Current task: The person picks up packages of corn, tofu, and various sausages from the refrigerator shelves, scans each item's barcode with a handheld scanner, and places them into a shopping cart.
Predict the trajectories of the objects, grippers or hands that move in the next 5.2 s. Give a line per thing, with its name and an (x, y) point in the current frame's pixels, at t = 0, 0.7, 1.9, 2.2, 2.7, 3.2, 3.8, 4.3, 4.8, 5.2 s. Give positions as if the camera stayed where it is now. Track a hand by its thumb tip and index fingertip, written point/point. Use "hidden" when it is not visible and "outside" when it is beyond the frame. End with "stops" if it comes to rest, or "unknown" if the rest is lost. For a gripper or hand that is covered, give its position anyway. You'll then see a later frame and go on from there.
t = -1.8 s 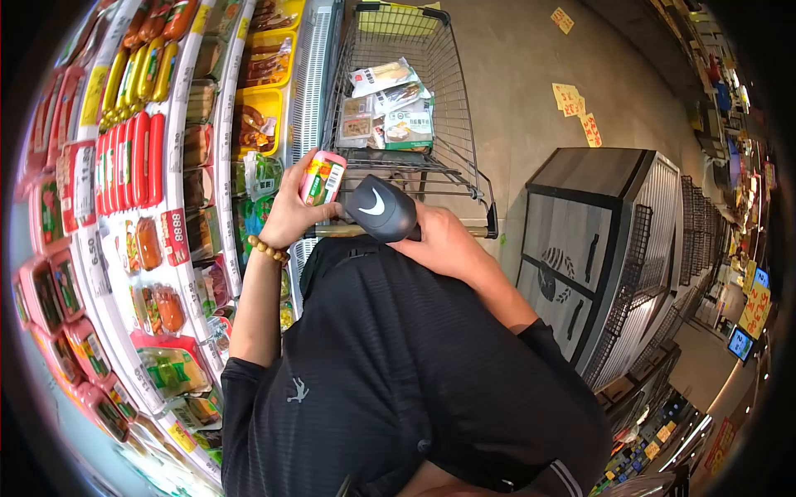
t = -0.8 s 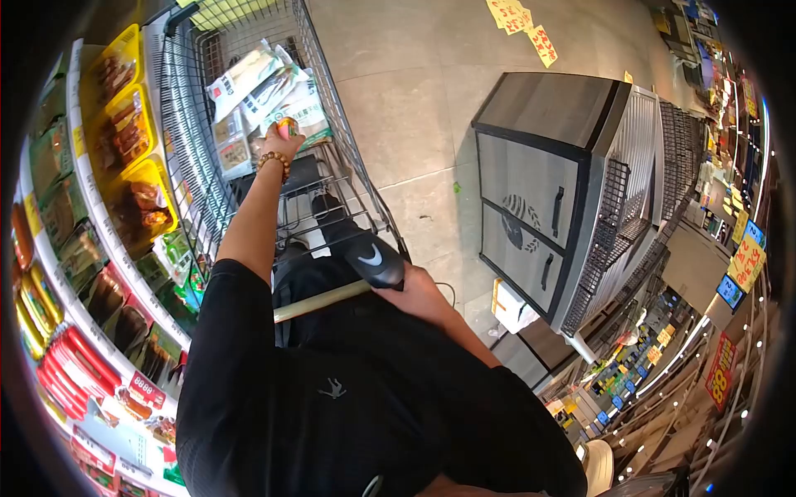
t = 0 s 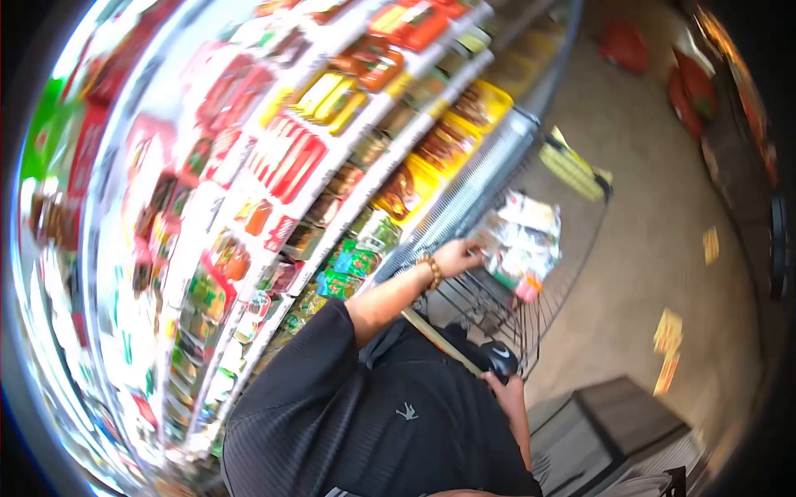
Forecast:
black handheld barcode scanner: (500, 359) (420, 284) (430, 290) (426, 311) (434, 312) (498, 329) (537, 368) (532, 346) (526, 324) (517, 308)
wire shopping cart: (522, 255) (506, 242) (514, 252) (520, 252) (520, 252) (520, 252) (533, 259) (542, 253) (527, 223) (526, 217)
small pink ham block with green label: hidden (139, 202) (340, 246) (412, 262) (428, 273) (481, 261) (520, 259) (561, 226) stops
left hand: (478, 261)/(480, 248) (147, 225)/(129, 212) (335, 242)/(349, 235) (403, 241)/(418, 253) (427, 256)/(435, 268) (487, 252)/(488, 262) (527, 264)/(519, 261) (520, 253)/(520, 247) (427, 260)/(430, 241) (438, 246)/(444, 228)
right hand: (484, 372)/(485, 378) (413, 309)/(425, 304) (417, 314)/(433, 297) (417, 334)/(437, 311) (427, 334)/(447, 324) (486, 346)/(502, 335) (526, 377)/(534, 375) (521, 362)/(531, 352) (516, 338)/(513, 338) (502, 323)/(508, 322)

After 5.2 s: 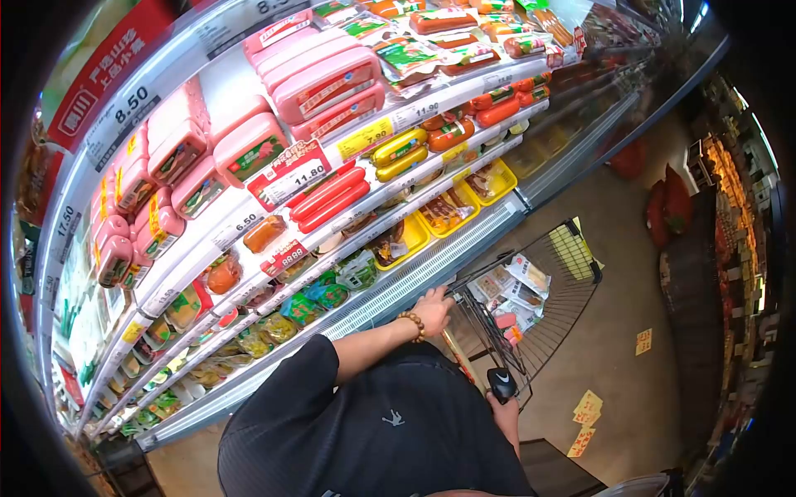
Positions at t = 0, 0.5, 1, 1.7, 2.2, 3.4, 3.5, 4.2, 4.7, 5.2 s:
black handheld barcode scanner: (501, 383) (523, 374) (538, 361) (519, 323) (484, 308) (511, 317) (510, 319) (536, 335) (542, 359) (548, 366)
wire shopping cart: (516, 304) (526, 296) (547, 297) (558, 297) (553, 294) (553, 294) (553, 294) (553, 294) (574, 303) (579, 303)
wide pink ham block with green label: (251, 150) (251, 150) (251, 150) (251, 150) (253, 145) (471, 268) (476, 270) (511, 273) (562, 288) (536, 320)
left hand: (445, 318)/(453, 302) (461, 312)/(465, 295) (483, 299)/(488, 283) (426, 195)/(424, 155) (255, 169)/(234, 125) (480, 271)/(476, 244) (485, 270)/(482, 245) (518, 266)/(516, 260) (566, 288)/(560, 280) (535, 321)/(527, 312)
right hand: (488, 394)/(491, 393) (509, 378)/(514, 384) (524, 369)/(527, 368) (512, 340)/(516, 337) (480, 328)/(487, 316) (509, 342)/(522, 324) (509, 342)/(521, 326) (524, 347)/(534, 338) (536, 367)/(532, 372) (550, 370)/(543, 369)

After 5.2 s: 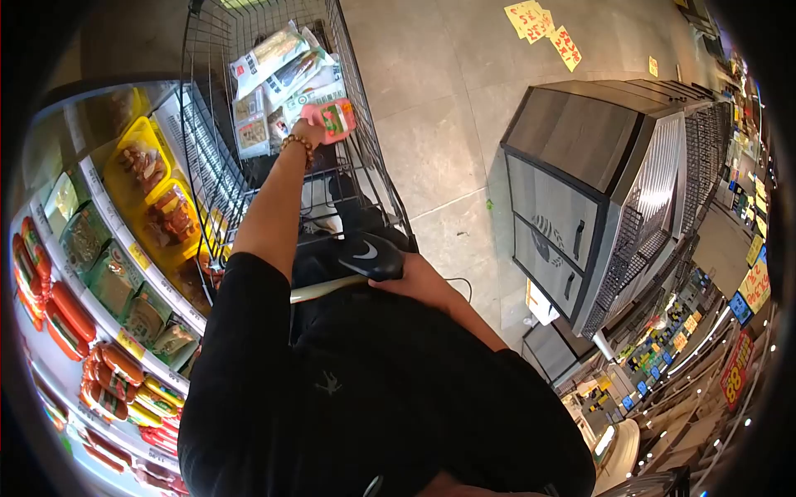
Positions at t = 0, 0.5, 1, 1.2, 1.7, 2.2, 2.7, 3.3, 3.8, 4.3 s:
black handheld barcode scanner: (372, 258) (344, 255) (267, 300) (253, 324) (237, 338) (226, 343) (230, 386) (233, 367) (314, 270) (395, 224)
wire shopping cart: (289, 124) (251, 133) (214, 187) (205, 206) (203, 220) (203, 223) (215, 213) (215, 213) (247, 150) (270, 102)
long pink ham block with red label: outside outside outside outside outside (193, 492) (193, 360) (198, 344) (193, 211) (273, 120)
left hand: (328, 127)/(314, 128) (209, 189)/(207, 176) (163, 471)/(155, 471) outside outside outside/(174, 488) (164, 366)/(182, 352) (171, 341)/(193, 329) (191, 209)/(192, 190) (277, 116)/(268, 117)
right hand: (373, 285)/(375, 257) (350, 281)/(370, 278) (286, 317)/(292, 307) (277, 341)/(273, 326) (258, 353)/(255, 339) (245, 366)/(254, 341) (254, 402)/(239, 381) (257, 387)/(250, 362) (321, 305)/(325, 273) (392, 257)/(397, 236)

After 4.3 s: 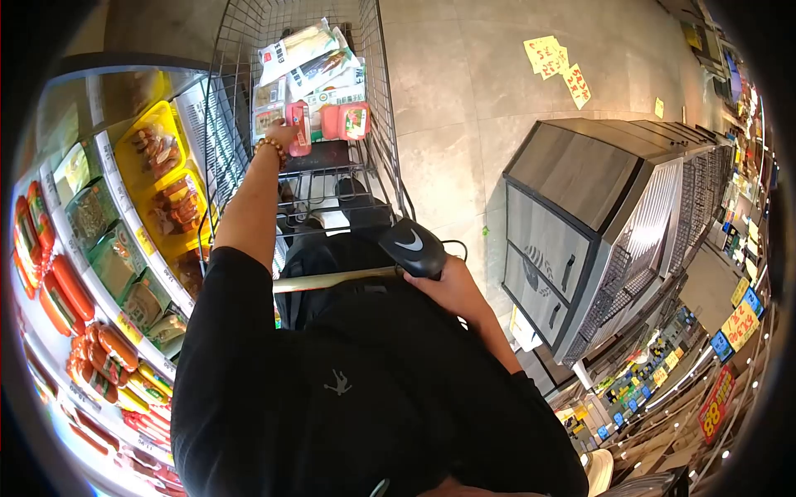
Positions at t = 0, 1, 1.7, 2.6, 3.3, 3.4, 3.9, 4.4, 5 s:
black handheld barcode scanner: (413, 248) (298, 294) (284, 316) (279, 312) (267, 371) (267, 396) (271, 402) (323, 285) (384, 229)
wire shopping cart: (311, 118) (276, 140) (282, 138) (291, 126) (302, 113) stops
clear ham pack with green and orange label: (139, 469) (139, 469) (136, 469) (147, 474) (146, 367) (156, 356) (201, 315) (219, 172) (263, 117)
left hand: (302, 125)/(292, 124) (150, 405)/(132, 388) (149, 484)/(134, 491) (167, 488)/outside (161, 425)/(151, 436) (164, 417)/(159, 428) (185, 389)/(185, 395) (203, 217)/(190, 200) (263, 132)/(260, 120)
right hand: (408, 277)/(412, 259) (314, 313)/(324, 303) (299, 335)/(301, 312) (293, 333)/(290, 307) (285, 391)/(274, 363) (287, 415)/(274, 393) (287, 423)/(280, 403) (330, 330)/(332, 296) (382, 263)/(387, 249)

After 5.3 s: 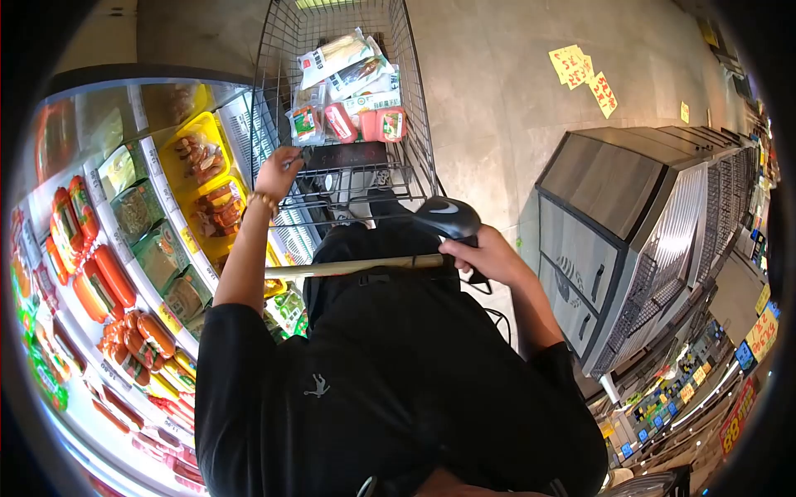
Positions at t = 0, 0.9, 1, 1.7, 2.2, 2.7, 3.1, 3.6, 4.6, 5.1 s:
black handheld barcode scanner: (448, 219) (389, 227) (338, 230) (260, 253) (272, 251) (273, 251) (254, 327) (244, 323) (226, 325) (219, 338)
wire shopping cart: (346, 122) (334, 78) (327, 74) (321, 79) (330, 83) stops
orange sausage in white-backed wrapper: (110, 418) (110, 418) (110, 418) (108, 419) (107, 396) (108, 323) (202, 255) (201, 259) (186, 268) (179, 275)
left hand: (300, 161)/(297, 153) (259, 218)/(258, 213) (261, 225)/(257, 213) (110, 441)/(103, 450) (107, 400)/(97, 400) (129, 373)/(112, 340) (165, 285)/(175, 259) (203, 303)/(173, 267) (157, 292)/(174, 260) (152, 297)/(167, 264)
right hand: (445, 247)/(450, 247) (397, 256)/(398, 253) (343, 257)/(344, 251) (277, 278)/(280, 272) (285, 282)/(297, 266) (287, 288)/(284, 259) (278, 357)/(256, 321) (265, 354)/(247, 316) (248, 353)/(230, 312) (239, 360)/(226, 332)

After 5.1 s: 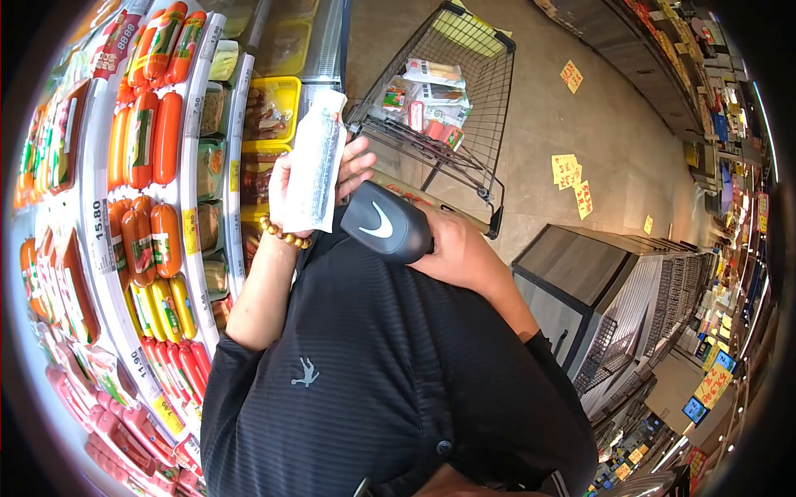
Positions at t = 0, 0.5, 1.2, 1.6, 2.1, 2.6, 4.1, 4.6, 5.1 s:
black handheld barcode scanner: (386, 224) (373, 224) (499, 174) (517, 178) (485, 159) (460, 128) (444, 124) (441, 125) (429, 132)
wire shopping cart: (432, 109) (432, 109) (444, 112) (437, 106) (442, 99) (443, 86) stops
orange sausage in white-backed wrapper: (316, 162) (336, 161) (434, 95) (436, 114) (468, 82) stops
left hand: (295, 151)/(350, 132) (319, 148)/(364, 135) (451, 94)/(431, 81) (447, 117)/(429, 98) (438, 97)/(433, 89) (192, 12)/(188, 2) unknown
right hand: (401, 253)/(407, 217) (389, 253)/(396, 219) (498, 193)/(498, 178) (521, 196)/(519, 184) (492, 181)/(486, 166) (464, 146)/(464, 147) (447, 145)/(447, 141) (443, 144)/(442, 135) (433, 152)/(433, 134)

